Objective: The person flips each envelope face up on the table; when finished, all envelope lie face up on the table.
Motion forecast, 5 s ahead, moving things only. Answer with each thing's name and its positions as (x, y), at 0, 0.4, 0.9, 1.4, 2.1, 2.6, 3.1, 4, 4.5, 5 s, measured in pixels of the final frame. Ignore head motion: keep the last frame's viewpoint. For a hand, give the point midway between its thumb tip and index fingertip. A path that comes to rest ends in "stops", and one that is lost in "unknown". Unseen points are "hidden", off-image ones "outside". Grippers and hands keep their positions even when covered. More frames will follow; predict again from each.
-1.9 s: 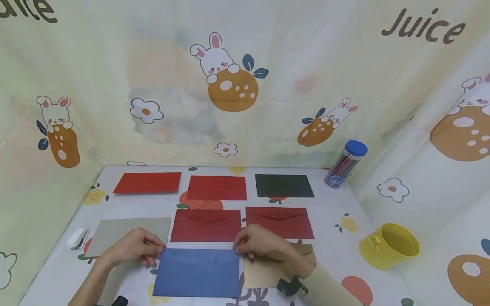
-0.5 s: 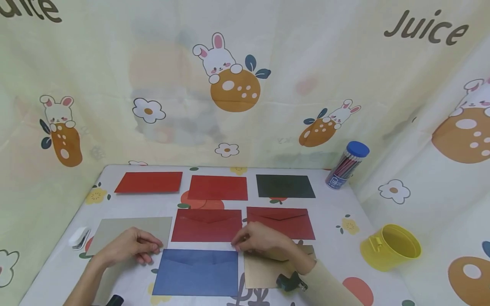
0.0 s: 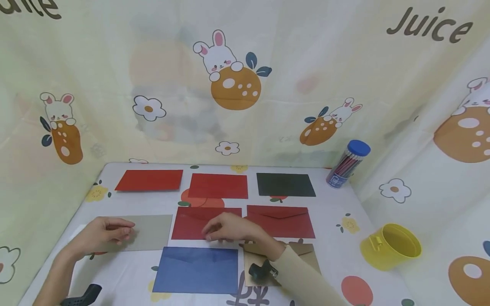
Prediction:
grey envelope with gold emblem: (133, 233) (133, 233) (133, 233) (133, 233) (129, 229) (129, 226) (132, 218) (135, 207) (140, 196) (141, 208)
left hand: (145, 227) (126, 217) (124, 215) (123, 214) (118, 199) (112, 196) (109, 197) (114, 196) (116, 200) (117, 210)
right hand: (214, 235) (192, 229) (182, 228) (182, 229) (181, 229) (182, 228) (185, 214) (190, 200) stops

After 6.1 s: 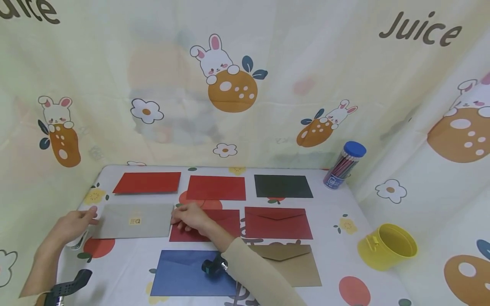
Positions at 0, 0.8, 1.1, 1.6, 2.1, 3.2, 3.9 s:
left hand: (111, 212) (133, 201) (170, 187) (206, 182) (254, 180) (264, 182) (255, 181)
right hand: (182, 214) (194, 205) (220, 190) (264, 174) (312, 179) (319, 189) (317, 183)

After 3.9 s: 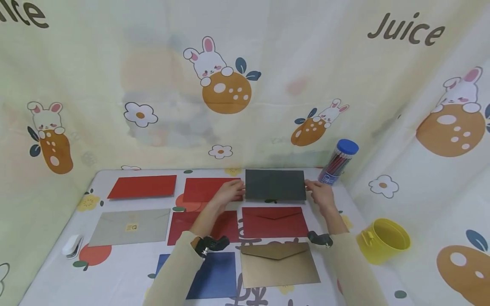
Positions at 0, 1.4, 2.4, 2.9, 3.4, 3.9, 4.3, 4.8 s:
left hand: (251, 181) (253, 181) (256, 183) (256, 183) (214, 172) (126, 171) (118, 184) (123, 189)
right hand: (312, 181) (310, 181) (310, 192) (310, 192) (268, 178) (201, 185) (186, 191) (188, 190)

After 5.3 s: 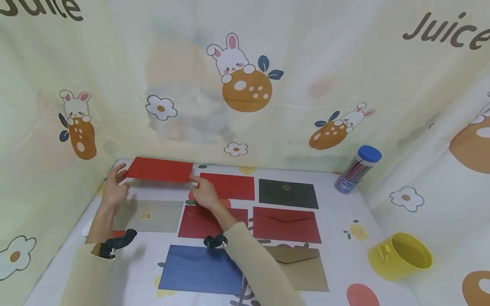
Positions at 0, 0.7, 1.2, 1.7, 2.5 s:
red envelope: (159, 170) (156, 172) (162, 179) (160, 181) (161, 186)
left hand: (139, 172) (132, 164) (136, 168) (133, 169) (125, 171)

